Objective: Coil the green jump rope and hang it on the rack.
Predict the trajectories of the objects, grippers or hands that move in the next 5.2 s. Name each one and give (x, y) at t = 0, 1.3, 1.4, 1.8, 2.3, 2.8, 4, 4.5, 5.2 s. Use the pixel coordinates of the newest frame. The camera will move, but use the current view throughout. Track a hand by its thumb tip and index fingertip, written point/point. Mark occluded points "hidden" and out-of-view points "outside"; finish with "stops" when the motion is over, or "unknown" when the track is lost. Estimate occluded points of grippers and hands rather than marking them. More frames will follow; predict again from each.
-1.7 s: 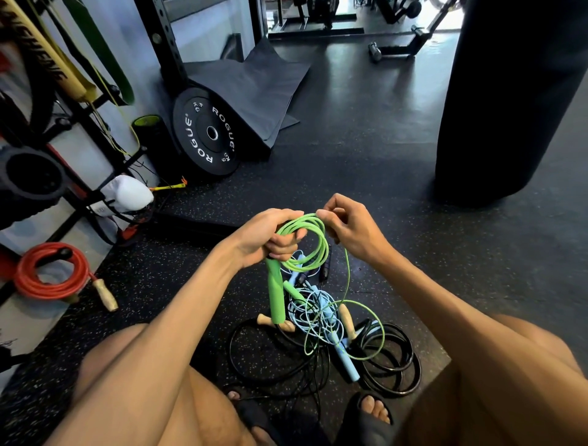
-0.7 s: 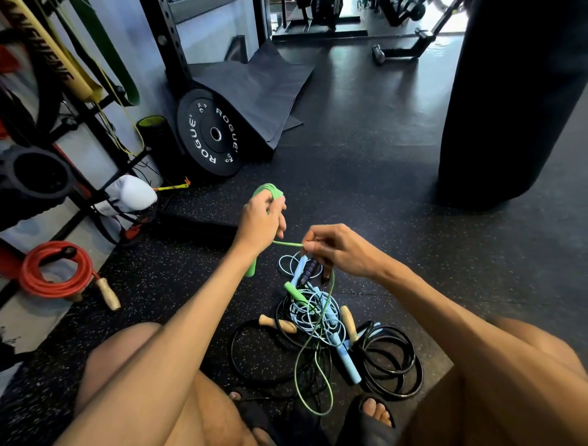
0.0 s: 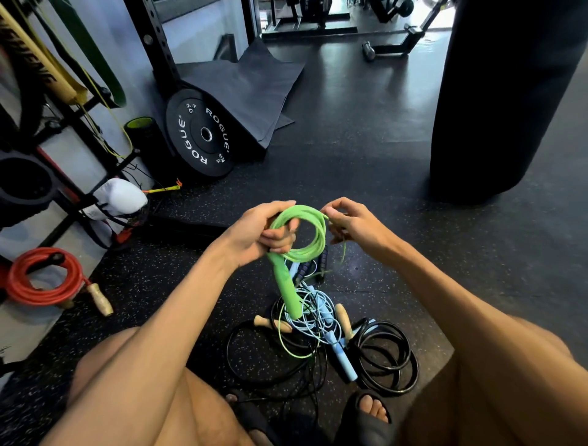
green jump rope: (296, 250) (290, 236) (298, 243) (282, 227) (267, 212) (251, 198) (298, 244) (255, 212) (272, 233)
left hand: (293, 200)/(294, 227) (300, 216)/(304, 245) (302, 211)/(298, 239) (268, 182)/(276, 203) (243, 171)/(258, 187) (219, 169)/(238, 177) (296, 201)/(303, 222) (234, 171)/(248, 179) (273, 207)/(276, 230)
right hand: (324, 210)/(322, 216) (322, 208)/(324, 218) (319, 208)/(323, 218) (308, 260)/(314, 268) (306, 222)/(296, 227) (316, 248)/(322, 250) (317, 204)/(326, 213) (304, 266)/(311, 264) (285, 209)/(290, 212)

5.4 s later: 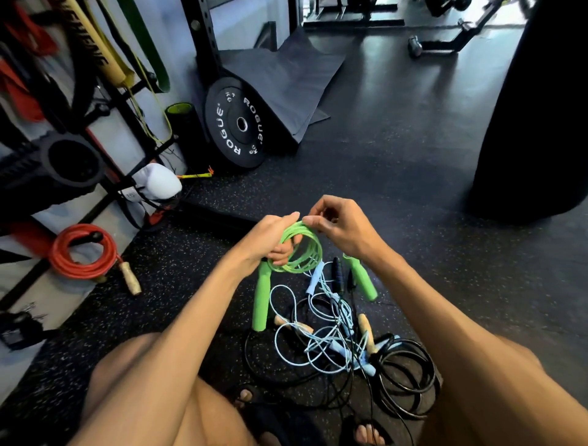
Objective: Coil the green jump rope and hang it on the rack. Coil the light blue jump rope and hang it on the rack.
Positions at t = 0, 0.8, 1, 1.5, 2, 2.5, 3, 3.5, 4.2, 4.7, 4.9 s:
green jump rope: (300, 256) (196, 264) (167, 275) (133, 287) (112, 249) (101, 255) (92, 255) (107, 258) stops
light blue jump rope: (320, 290) (320, 290) (320, 290) (320, 290) (320, 290) (320, 290) (320, 290) (320, 290) (319, 286) (316, 282) (313, 269)
left hand: (299, 214)/(296, 242) (164, 228)/(173, 242) (128, 241)/(141, 253) (85, 266)/(107, 270) (84, 241)/(81, 231) (72, 249)/(67, 239) (90, 267)/(74, 254) (185, 266)/(187, 271) (305, 281)/(304, 279) (311, 283)/(310, 285) (311, 261)/(306, 262)
right hand: (302, 218)/(310, 221) (188, 221)/(179, 234) (158, 241)/(148, 243) (127, 257)/(116, 259) (110, 226)/(105, 225) (109, 232)/(100, 232) (124, 253)/(120, 242) (209, 255)/(210, 260) (317, 275)/(321, 277) (324, 285)/(319, 280) (313, 273)/(315, 273)

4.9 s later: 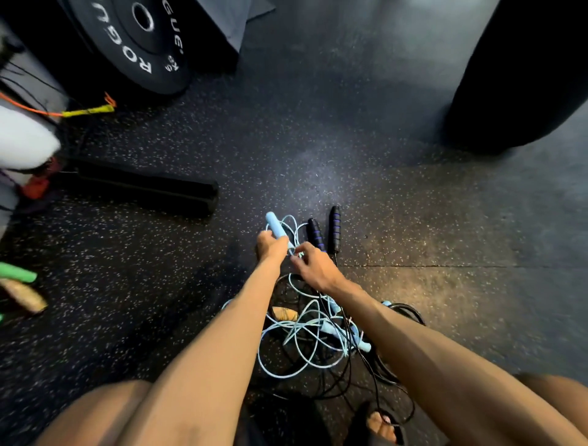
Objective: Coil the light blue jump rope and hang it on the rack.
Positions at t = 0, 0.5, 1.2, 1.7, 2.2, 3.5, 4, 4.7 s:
light blue jump rope: (285, 237) (304, 265) (344, 233) (333, 255) (297, 258) (314, 276) (260, 257) (306, 263)
left hand: (288, 239)/(281, 238) (276, 254)/(282, 226) (319, 255)/(323, 269) (344, 289)/(336, 329) (296, 228)/(332, 248) (332, 260)/(353, 295) (203, 203)/(244, 213) (312, 252)/(322, 288)
right hand: (294, 257)/(295, 253) (331, 259)/(318, 264) (370, 271)/(378, 275) (411, 226)/(421, 241) (311, 308)/(326, 316) (365, 244)/(371, 265) (317, 339)/(329, 343) (352, 266)/(343, 290)

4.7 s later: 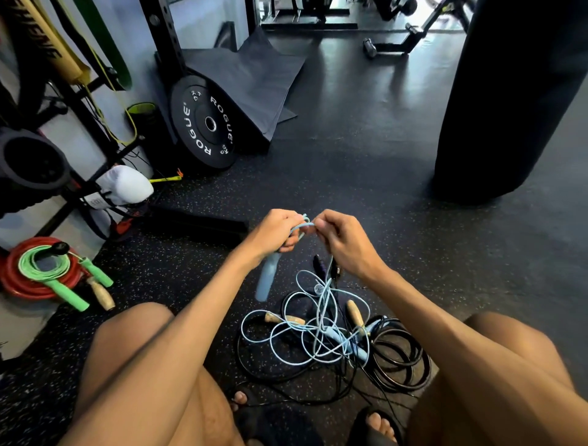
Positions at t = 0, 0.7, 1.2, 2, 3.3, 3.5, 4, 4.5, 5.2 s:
light blue jump rope: (299, 235) (293, 224) (281, 231) (290, 274) (293, 245) (303, 240) (298, 193) (294, 241) (280, 214)
left hand: (298, 216)/(303, 234) (276, 185)/(280, 202) (261, 184)/(274, 192) (310, 232)/(296, 246) (261, 212)/(256, 217) (242, 213)/(239, 217) (212, 206)/(211, 214) (292, 207)/(273, 219) (258, 184)/(267, 190)
right hand: (319, 220)/(314, 234) (318, 236)/(317, 270) (315, 257)/(319, 262) (314, 241)/(315, 245) (327, 233)/(336, 239) (357, 215)/(359, 225) (405, 245)/(412, 249) (369, 242)/(369, 221) (319, 281)/(323, 278)

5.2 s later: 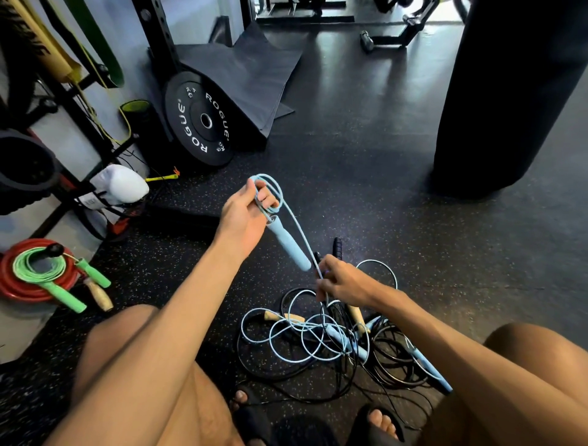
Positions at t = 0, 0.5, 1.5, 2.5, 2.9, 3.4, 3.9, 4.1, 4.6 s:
light blue jump rope: (276, 211) (257, 218) (306, 227) (299, 247) (309, 248) (287, 221) (291, 213) (287, 222) (272, 219)
left hand: (252, 182)/(261, 188) (255, 188)/(265, 198) (290, 193)/(299, 205) (307, 226)/(310, 249) (311, 211)/(302, 232) (275, 188)/(280, 199) (301, 193)/(302, 207) (277, 181)/(280, 197) (256, 182)/(258, 195)
right hand: (316, 279)/(321, 275) (316, 256)/(314, 263) (333, 242)/(334, 244) (329, 228)/(329, 240) (334, 222)/(333, 238) (319, 260)/(327, 261) (313, 252)/(316, 261) (315, 258)/(317, 262) (340, 275)/(329, 272)

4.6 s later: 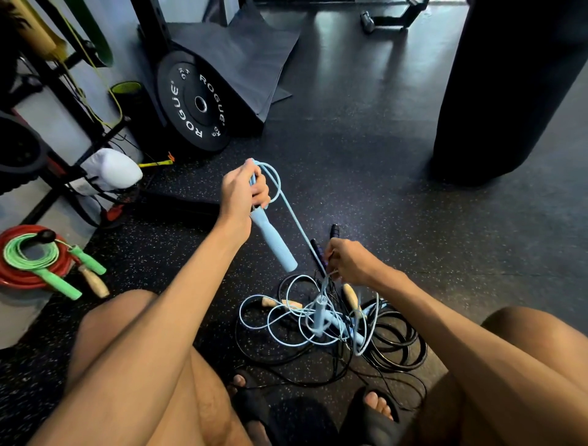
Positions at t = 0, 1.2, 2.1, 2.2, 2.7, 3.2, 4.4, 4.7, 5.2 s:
light blue jump rope: (270, 204) (312, 242) (293, 234) (297, 234) (290, 208) (274, 180) (289, 210) (280, 216) (303, 227)
left hand: (253, 164)/(256, 179) (217, 243)/(208, 243) (292, 207)/(286, 221) (299, 208)/(291, 222) (278, 173)/(283, 181) (288, 186)/(289, 197) (274, 168)/(264, 190) (273, 179)/(266, 199) (307, 225)/(303, 242)
right hand: (339, 261)/(328, 258) (437, 241)/(433, 224) (341, 264)/(343, 233) (327, 259)/(327, 228) (313, 265)/(320, 260) (310, 244)/(306, 254) (321, 261)/(321, 261) (316, 248)/(315, 255) (325, 228)/(315, 232)

